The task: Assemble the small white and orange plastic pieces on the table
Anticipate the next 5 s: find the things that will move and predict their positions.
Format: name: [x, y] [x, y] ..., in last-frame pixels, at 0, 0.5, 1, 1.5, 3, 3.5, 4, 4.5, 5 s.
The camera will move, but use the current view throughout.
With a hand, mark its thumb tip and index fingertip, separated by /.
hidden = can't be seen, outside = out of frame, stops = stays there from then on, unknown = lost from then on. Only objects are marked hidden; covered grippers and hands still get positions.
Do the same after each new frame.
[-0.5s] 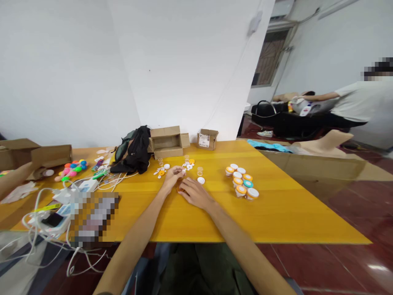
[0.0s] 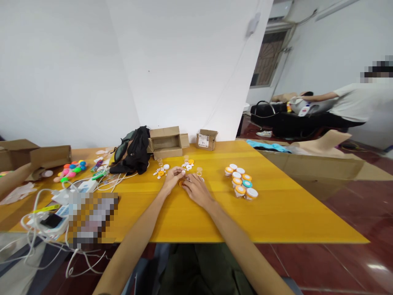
bunch of small white plastic pieces: [184, 172] [184, 172] [186, 174] [187, 175] [192, 181] stops
left hand: [187, 173]/[184, 172] [187, 173]/[185, 171] [189, 175]/[187, 174] [190, 176]/[187, 175] [192, 176]/[192, 176] [190, 174]/[192, 176] [189, 175]/[191, 177] stops
right hand: [182, 185]/[180, 186] [185, 183]/[182, 183] [188, 183]/[187, 183] [189, 183]/[187, 184] [190, 175]/[192, 176] [188, 177]/[190, 175] [188, 176]/[189, 178] stops

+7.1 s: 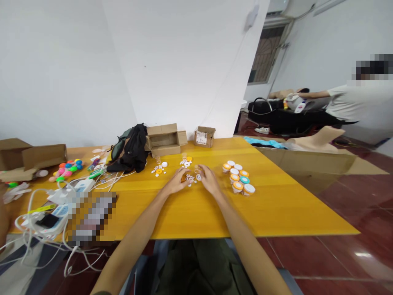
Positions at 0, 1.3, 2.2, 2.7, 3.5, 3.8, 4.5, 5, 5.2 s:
white round lid: [198, 177] hidden hidden [203, 157] stops
bunch of small white plastic pieces: [190, 179] hidden hidden [202, 160] stops
left hand: [193, 182]/[193, 172] [209, 169]/[210, 166] [211, 154]/[208, 152] [199, 148]/[199, 146] [195, 154]/[198, 153] [195, 154]/[197, 154] [195, 157]/[197, 157] [194, 160]/[197, 159] [193, 162]/[197, 162]
right hand: [199, 171]/[194, 167] [217, 162]/[214, 163] [213, 169]/[207, 170] [195, 178]/[193, 171] [196, 175]/[195, 168] stops

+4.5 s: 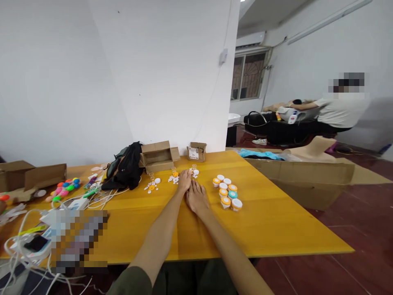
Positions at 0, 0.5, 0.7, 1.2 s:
left hand: [189, 172]/[191, 173] [187, 175]/[191, 175] [187, 178]/[190, 177] [188, 183]/[193, 184]

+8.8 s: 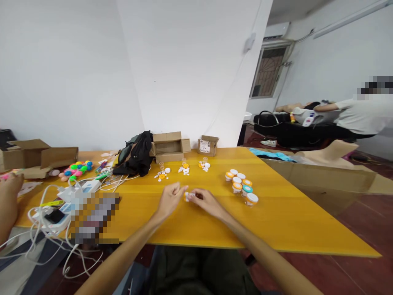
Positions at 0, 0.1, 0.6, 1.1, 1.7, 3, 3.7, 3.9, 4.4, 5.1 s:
clear plastic cup: hidden [190, 192] [189, 189] [189, 189] [189, 189] [194, 183] [196, 183] stops
left hand: [188, 187]/[174, 196] [186, 181]/[179, 188] [190, 192]/[190, 188] [189, 194]/[188, 187] [191, 194]/[186, 187] [188, 193]/[183, 185] [192, 196]/[185, 188] [192, 197]/[187, 190] [191, 198]/[189, 192] [183, 192]/[185, 186]

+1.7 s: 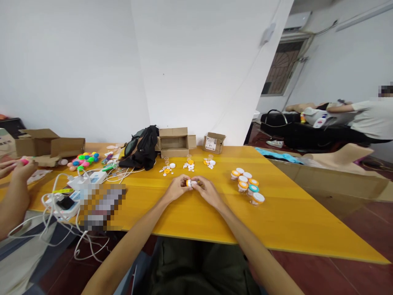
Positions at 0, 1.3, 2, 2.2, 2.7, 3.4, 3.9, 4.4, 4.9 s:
clear plastic cup: [194, 184] [199, 179] [201, 178] stops
left hand: [195, 189]/[190, 182] [193, 188]/[187, 180] [196, 191]/[189, 183] [197, 192]/[191, 184] [196, 192]/[193, 187] [188, 187]/[190, 180] [186, 184]/[188, 180] [194, 188]/[196, 186] [192, 182]/[192, 181]
right hand: [190, 184]/[189, 183] [197, 179]/[194, 173] [192, 184]/[189, 185] [193, 186]/[190, 188] [192, 187]/[188, 189] [194, 183]/[188, 183] [196, 184]/[190, 184] [194, 188]/[190, 186] [193, 182]/[191, 186]

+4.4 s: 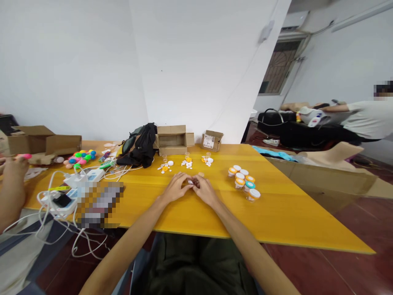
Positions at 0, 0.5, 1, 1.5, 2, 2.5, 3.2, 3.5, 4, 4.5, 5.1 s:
left hand: [192, 185]/[194, 183] [190, 179]/[190, 179] [192, 182]/[189, 180] [192, 182]/[189, 180] [188, 180]/[190, 180] [189, 182]/[192, 179] [188, 178]/[189, 177] [191, 180]/[192, 179] stops
right hand: [192, 185]/[188, 183] [191, 179]/[189, 184] [192, 178]/[192, 186] [191, 177]/[193, 187] [196, 173]/[196, 183] [193, 175]/[193, 180] [193, 181]/[187, 179] [192, 180]/[189, 183] [192, 179]/[192, 186] [192, 179]/[192, 186] [195, 177]/[194, 183]

